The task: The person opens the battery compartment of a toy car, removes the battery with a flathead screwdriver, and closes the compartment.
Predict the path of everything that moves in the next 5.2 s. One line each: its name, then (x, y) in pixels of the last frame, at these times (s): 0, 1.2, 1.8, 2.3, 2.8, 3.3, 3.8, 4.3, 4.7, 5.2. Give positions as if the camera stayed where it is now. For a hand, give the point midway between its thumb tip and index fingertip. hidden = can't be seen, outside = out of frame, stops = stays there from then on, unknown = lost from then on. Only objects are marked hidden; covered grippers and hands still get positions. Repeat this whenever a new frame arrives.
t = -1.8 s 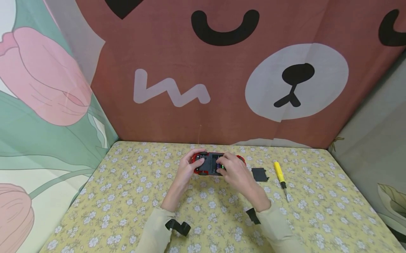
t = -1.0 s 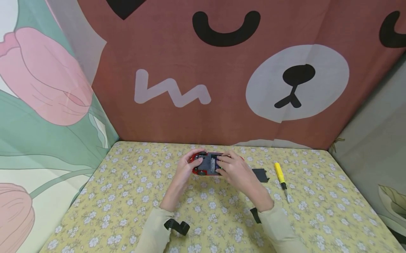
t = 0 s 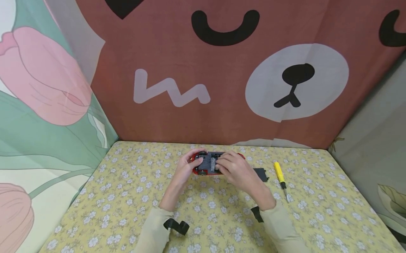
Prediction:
purple battery: hidden (219, 160) (219, 159) hidden hidden hidden (245, 152) (249, 153) (251, 153) (252, 156)
right hand: (217, 166) (217, 169) (216, 171) (218, 163) (227, 153) (234, 149) (245, 143) (249, 144) (251, 144) (252, 148)

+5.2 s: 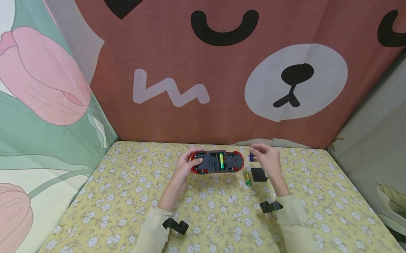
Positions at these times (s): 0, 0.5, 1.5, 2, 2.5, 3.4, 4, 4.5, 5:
purple battery: (251, 156) (250, 160) (253, 175) (253, 179) stops
right hand: (252, 148) (250, 152) (252, 168) (252, 172) (252, 173) (255, 165) (251, 156) (243, 154) (233, 159)

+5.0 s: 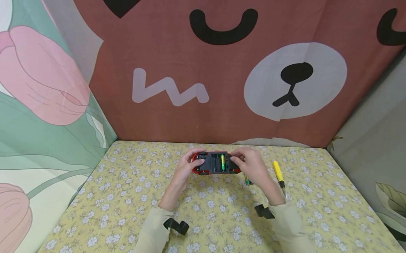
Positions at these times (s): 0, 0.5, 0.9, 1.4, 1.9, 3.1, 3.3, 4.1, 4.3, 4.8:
green and yellow battery: (223, 162) (224, 164) (225, 165) (226, 169) (225, 169) (226, 168) (226, 167) (238, 157) (241, 155) (248, 156)
right hand: (233, 158) (228, 160) (227, 160) (228, 164) (227, 166) (227, 163) (227, 161) (238, 149) (242, 146) (250, 148)

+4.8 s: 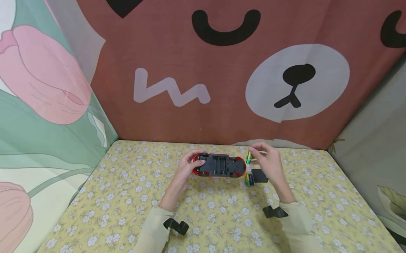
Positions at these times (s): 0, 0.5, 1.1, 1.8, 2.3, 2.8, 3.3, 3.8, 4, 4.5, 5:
green and yellow battery: (249, 157) (255, 164) (255, 175) (256, 180) (260, 179) (259, 179) (256, 180) stops
right hand: (251, 149) (257, 156) (257, 166) (256, 172) (262, 172) (261, 172) (256, 173) (260, 171) (265, 168) (267, 170) (267, 172)

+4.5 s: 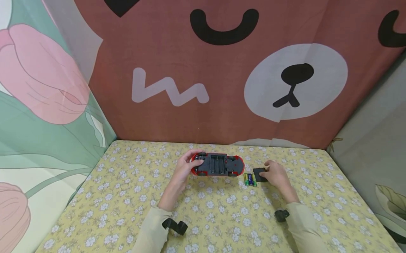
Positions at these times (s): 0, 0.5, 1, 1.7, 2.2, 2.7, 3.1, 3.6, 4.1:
black battery cover: (259, 175) (260, 175) (259, 175) (262, 163) (256, 156) (236, 157) (223, 162) (220, 164) (219, 164)
right hand: (265, 170) (266, 172) (266, 173) (268, 158) (262, 150) (243, 151) (229, 155) (225, 156) (224, 157)

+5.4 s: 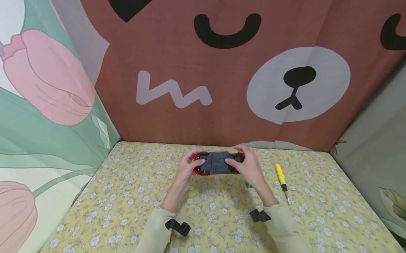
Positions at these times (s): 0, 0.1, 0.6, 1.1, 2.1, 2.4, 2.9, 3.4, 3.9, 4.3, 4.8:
left hand: (206, 156) (206, 155) (205, 155) (206, 155) (206, 155) (206, 155) (206, 154) (207, 154) (211, 154) (217, 156) (224, 163)

